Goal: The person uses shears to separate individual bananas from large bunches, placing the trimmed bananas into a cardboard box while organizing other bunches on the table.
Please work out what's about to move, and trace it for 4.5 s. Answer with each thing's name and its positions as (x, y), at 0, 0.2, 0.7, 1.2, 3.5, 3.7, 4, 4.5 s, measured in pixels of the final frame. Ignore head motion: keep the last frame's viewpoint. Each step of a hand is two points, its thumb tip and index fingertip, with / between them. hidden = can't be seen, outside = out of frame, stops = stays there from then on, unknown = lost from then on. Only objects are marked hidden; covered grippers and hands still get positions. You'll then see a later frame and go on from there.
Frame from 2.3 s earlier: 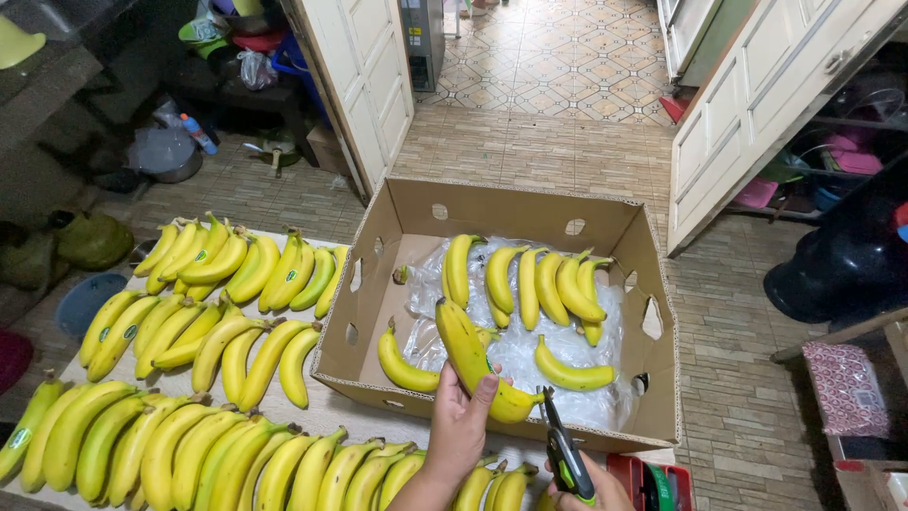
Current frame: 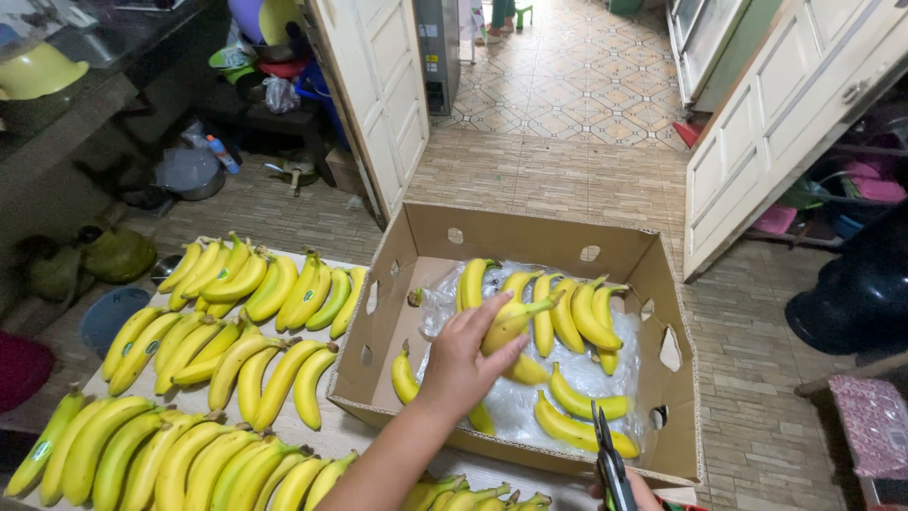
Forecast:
black and green shears: (610, 461) (594, 451) (564, 458) (560, 466) hidden (591, 456) (577, 439) (574, 440)
yellow banana: (506, 328) (506, 431) (483, 464) (471, 443) (493, 400) (493, 400) hidden hidden
greenish-yellow banana: hidden (467, 376) (467, 376) (467, 376) (466, 338) (473, 336) (486, 413) (488, 422)
left hand: (524, 342)/(513, 298) (528, 412)/(525, 373) (502, 442)/(497, 406) (493, 444)/(490, 397) (478, 343)/(469, 311) (484, 345)/(479, 302) (501, 416)/(502, 367) (500, 432)/(502, 384)
right hand: (602, 496)/(605, 465) (572, 502)/(579, 447) (556, 510)/(549, 458) (556, 509)/(547, 467) unknown

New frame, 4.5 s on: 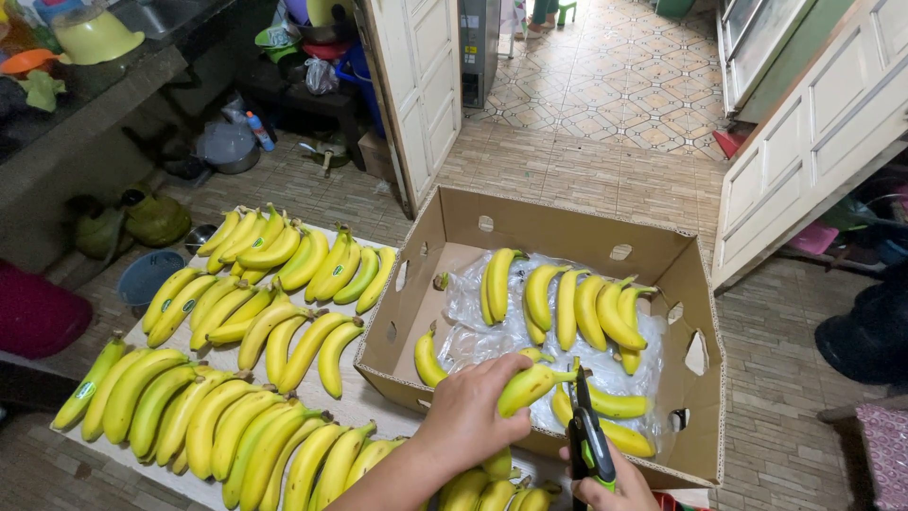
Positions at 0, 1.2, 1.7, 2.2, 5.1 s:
greenish-yellow banana: (514, 402) (513, 364) (515, 351) stops
curved yellow banana: (428, 365) (428, 365) (445, 379) (490, 297) (416, 344)
yellow banana: (498, 284) (498, 284) (498, 284) (498, 284) (513, 387)
left hand: (522, 415)/(527, 369) (530, 371)/(522, 353) (441, 357)/(428, 350) (496, 317)/(498, 281) (521, 420)/(500, 370)

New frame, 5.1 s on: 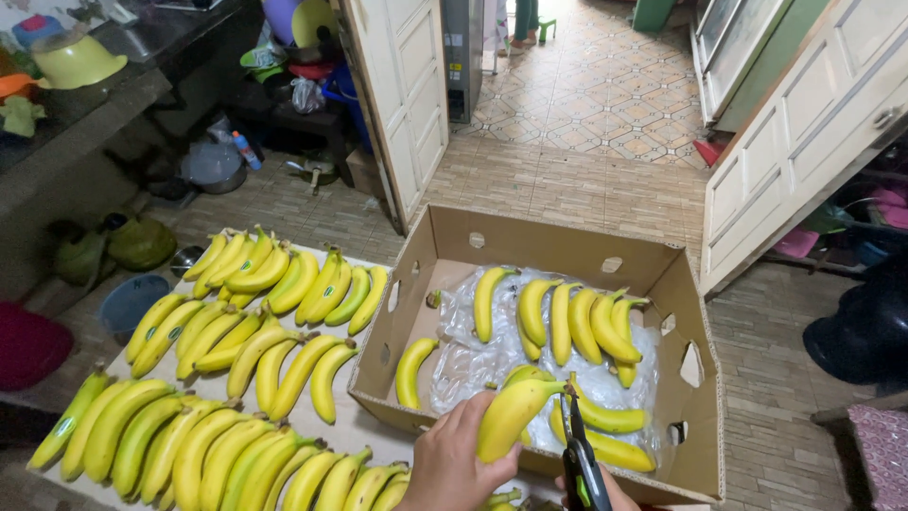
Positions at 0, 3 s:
yellow banana: (506, 416) (444, 301)
yellow banana: (484, 301) (477, 432)
left hand: (516, 449)/(493, 398) (496, 472)/(463, 413)
right hand: (571, 480)/(572, 457) (547, 508)/(554, 471)

